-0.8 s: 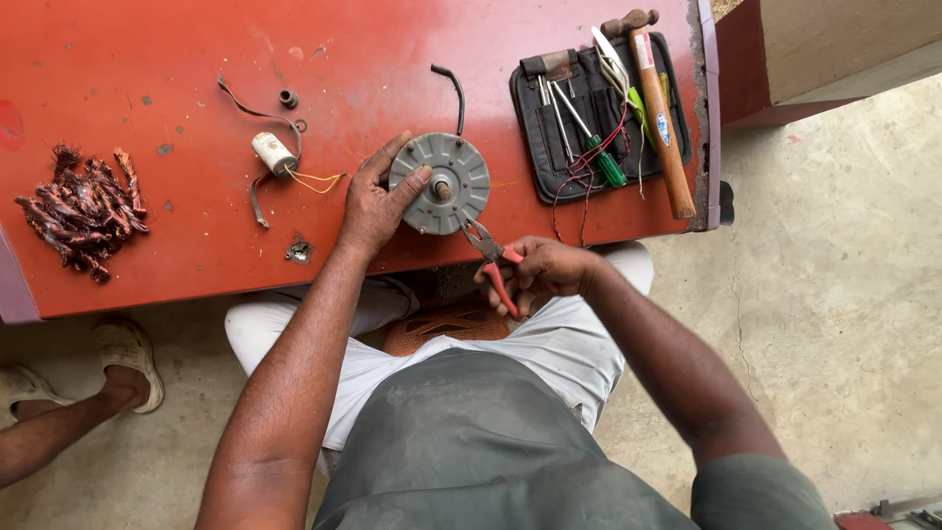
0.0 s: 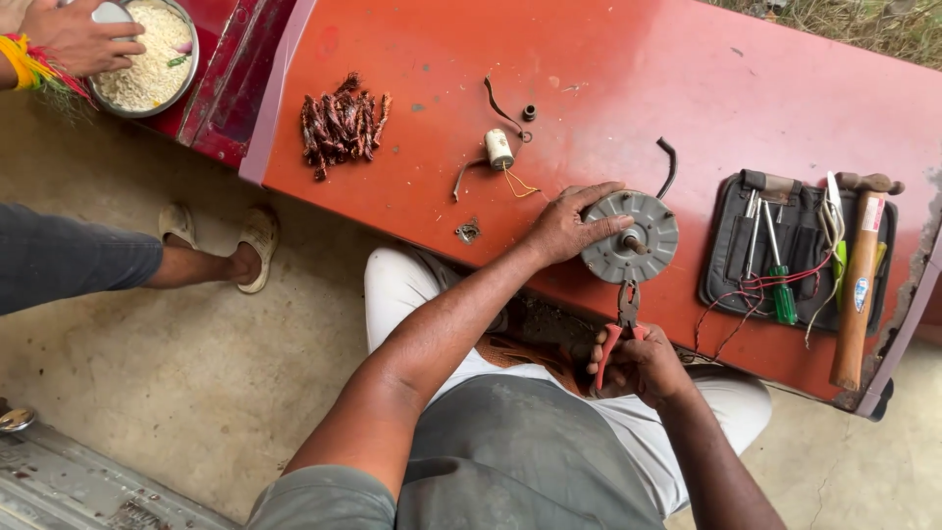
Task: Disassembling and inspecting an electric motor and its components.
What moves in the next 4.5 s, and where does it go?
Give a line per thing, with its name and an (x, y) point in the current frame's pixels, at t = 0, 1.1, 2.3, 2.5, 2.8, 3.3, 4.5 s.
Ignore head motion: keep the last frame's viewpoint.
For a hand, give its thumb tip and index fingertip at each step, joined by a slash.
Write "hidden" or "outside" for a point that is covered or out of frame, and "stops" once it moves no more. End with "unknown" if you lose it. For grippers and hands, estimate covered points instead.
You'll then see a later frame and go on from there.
round grey electric motor: (629, 237) (615, 230) (620, 244) (594, 242) (590, 256) (629, 254) (610, 248)
red-handled pliers: (624, 324) (707, 264) (700, 211) stops
white capacitor with yellow wires: (499, 149) (499, 149) (499, 149) (499, 149) (499, 149) (510, 144) (518, 138)
curved metal strap bracket: (500, 144) (500, 144) (500, 144) (500, 144) (500, 144) (500, 144) (550, 172)
left hand: (626, 226)/(621, 187) (610, 214)/(605, 189) (610, 253)/(577, 206) (589, 268)/(560, 204) (575, 274)/(562, 223) (515, 186)/(513, 146) (528, 157)/(524, 128)
right hand: (616, 350)/(603, 339) (686, 276)/(706, 253) (655, 255)/(649, 238) (638, 261)/(641, 231) (618, 277)/(627, 238) (652, 268)/(643, 256) (631, 255)/(634, 248)

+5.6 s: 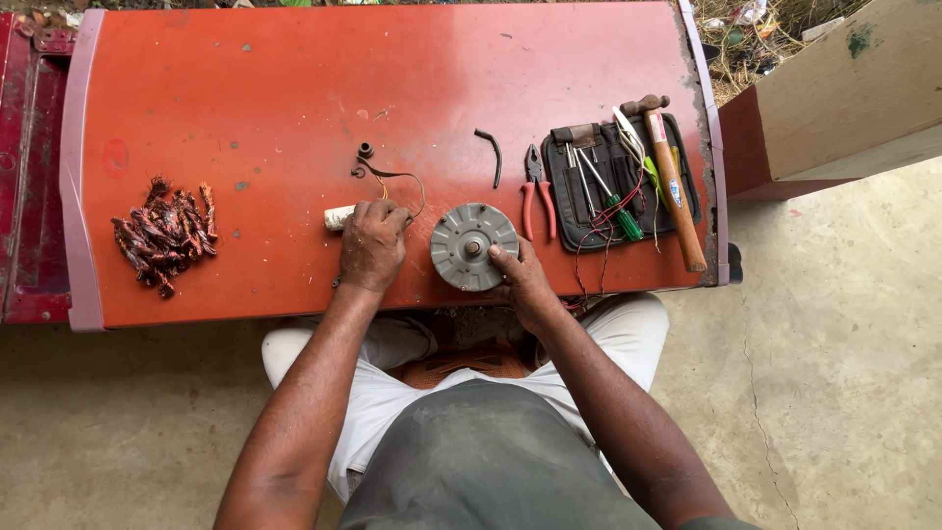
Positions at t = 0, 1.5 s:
round grey electric motor: (474, 247) (464, 207)
curved metal strap bracket: (418, 188) (394, 249)
left hand: (406, 223)/(407, 220) (401, 252)/(401, 247)
right hand: (495, 247)/(499, 236) (487, 199)/(487, 205)

